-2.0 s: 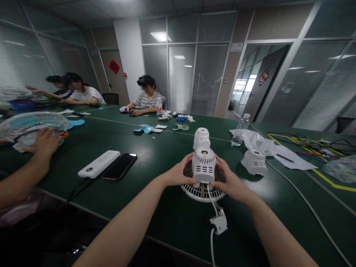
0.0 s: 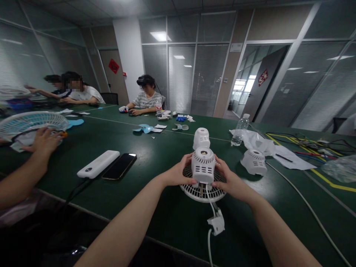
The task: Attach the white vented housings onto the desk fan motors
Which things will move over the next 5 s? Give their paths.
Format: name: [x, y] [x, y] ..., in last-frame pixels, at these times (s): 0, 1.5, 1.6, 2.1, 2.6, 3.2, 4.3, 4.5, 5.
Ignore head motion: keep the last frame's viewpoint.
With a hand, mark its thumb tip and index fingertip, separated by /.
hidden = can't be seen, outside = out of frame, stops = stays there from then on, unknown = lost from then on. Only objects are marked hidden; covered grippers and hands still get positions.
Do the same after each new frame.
desk fan motor with round white grille and cord: [203, 184] [203, 182] [203, 182] [203, 182] [198, 186] [197, 185] [204, 176] [203, 176] [202, 179]
left hand: [195, 184]/[195, 153] [192, 180]/[192, 164] [193, 177]/[192, 167] [196, 173]/[194, 156] [197, 179]/[198, 154] [197, 178]/[198, 153] [191, 168]/[192, 161] [192, 168]/[193, 158] [188, 162]/[190, 161]
right hand: [212, 183]/[215, 155] [219, 170]/[218, 159] [214, 173]/[219, 160] [214, 177]/[218, 157] [212, 182]/[214, 160] [212, 182]/[214, 160] [223, 176]/[216, 169] [220, 175]/[214, 164] [218, 172]/[217, 161]

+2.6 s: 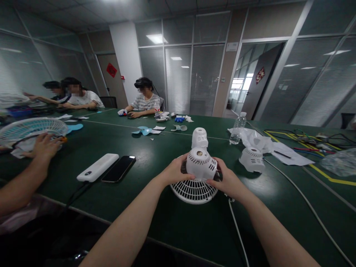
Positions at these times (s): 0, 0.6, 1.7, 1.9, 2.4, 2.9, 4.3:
desk fan motor with round white grille and cord: [195, 185] [195, 185] [201, 175] [201, 176] [200, 178] [198, 176] [308, 223]
white vented motor housing: [201, 164] [202, 165] [200, 158] [200, 158] [201, 162] [202, 162] [320, 195]
left hand: [194, 178]/[195, 153] [195, 178]/[195, 152] [189, 168]/[190, 161] [190, 167]/[190, 157] [185, 162]/[188, 160] [181, 160]/[183, 159] [176, 158]/[179, 157]
right hand: [209, 180]/[211, 158] [209, 180]/[211, 159] [220, 175]/[213, 167] [217, 173]/[211, 162] [215, 170]/[213, 159] [202, 178]/[214, 155] [321, 213]/[352, 193]

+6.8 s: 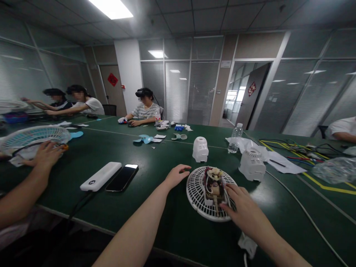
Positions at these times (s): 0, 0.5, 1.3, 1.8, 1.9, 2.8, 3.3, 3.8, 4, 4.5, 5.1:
desk fan motor with round white grille and cord: [212, 191] [200, 184] [200, 180] [203, 182] [204, 182] [206, 189] stops
white vented motor housing: [200, 148] [200, 148] [201, 145] [221, 154] [220, 156] [204, 167] [204, 168] [205, 169] [205, 170] stops
left hand: [189, 172]/[191, 169] [189, 170]/[190, 164] [189, 169]/[195, 164] [192, 169]/[196, 165] [191, 169]/[195, 164] [197, 171]/[196, 160] [201, 185]/[195, 159] [201, 186]/[198, 162] [200, 189]/[198, 163] [200, 192]/[198, 163] [201, 192]/[198, 163]
right hand: [223, 202]/[221, 186] [212, 167]/[209, 164] [201, 146]/[210, 141] [226, 161]/[225, 160] [225, 164]/[223, 163] [213, 177]/[213, 163] [215, 180]/[216, 162] [215, 181]/[215, 164] [215, 183]/[216, 164] [215, 186]/[216, 164] [215, 188]/[215, 164]

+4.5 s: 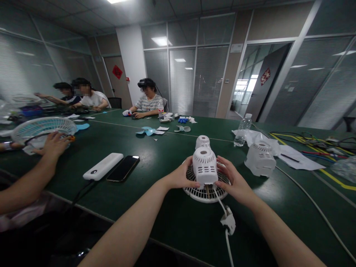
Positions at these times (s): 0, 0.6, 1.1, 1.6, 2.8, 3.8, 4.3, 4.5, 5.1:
right hand: [216, 181]/[218, 157] [216, 183]/[217, 157] [218, 183]/[217, 157] [214, 179]/[217, 156] [216, 182]/[216, 156] [215, 182]/[214, 158] [215, 181]/[215, 159] [216, 181]/[215, 160] [215, 182]/[214, 164]

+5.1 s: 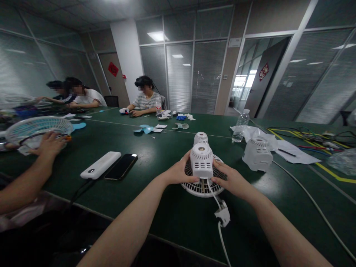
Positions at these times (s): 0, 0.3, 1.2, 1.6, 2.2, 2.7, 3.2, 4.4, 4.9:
desk fan motor with round white grille and cord: [203, 180] [204, 180] [202, 177] [201, 179] [202, 179] [201, 179] [201, 179] [205, 169] [205, 172]
white vented motor housing: [202, 160] [203, 161] [209, 159] [207, 158] [208, 158] [208, 158] [208, 159] [212, 156] [205, 157]
right hand: [212, 178]/[211, 160] [217, 180]/[213, 157] [216, 174]/[221, 155] [216, 172]/[218, 151] [216, 171]/[219, 151] [216, 171]/[217, 154] [215, 172]/[216, 157] [213, 174]/[222, 154] [224, 171]/[218, 162]

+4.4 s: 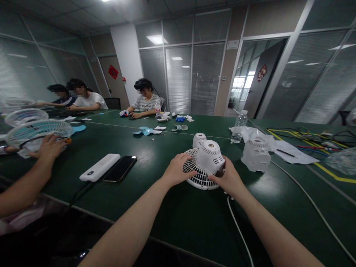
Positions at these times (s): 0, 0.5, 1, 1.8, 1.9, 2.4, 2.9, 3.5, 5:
desk fan motor with round white grille and cord: [204, 171] [203, 174] [204, 177] [201, 175] [207, 181] [291, 212] [291, 210] [298, 211] [264, 199]
white vented motor housing: [210, 157] [203, 158] [205, 163] [205, 163] [213, 167] [307, 198] [311, 192] [268, 132] [257, 146]
left hand: [195, 172]/[193, 158] [193, 167]/[192, 155] [191, 165]/[190, 156] [180, 158]/[181, 160] [180, 158]/[181, 160] [182, 161]/[183, 162] stops
right hand: [211, 175]/[220, 155] [222, 172]/[216, 163] [223, 173]/[216, 166] [207, 179]/[217, 155] [216, 184]/[226, 159] [296, 214]/[343, 196] [306, 204]/[348, 188] [268, 139]/[291, 125] [290, 216]/[287, 199]

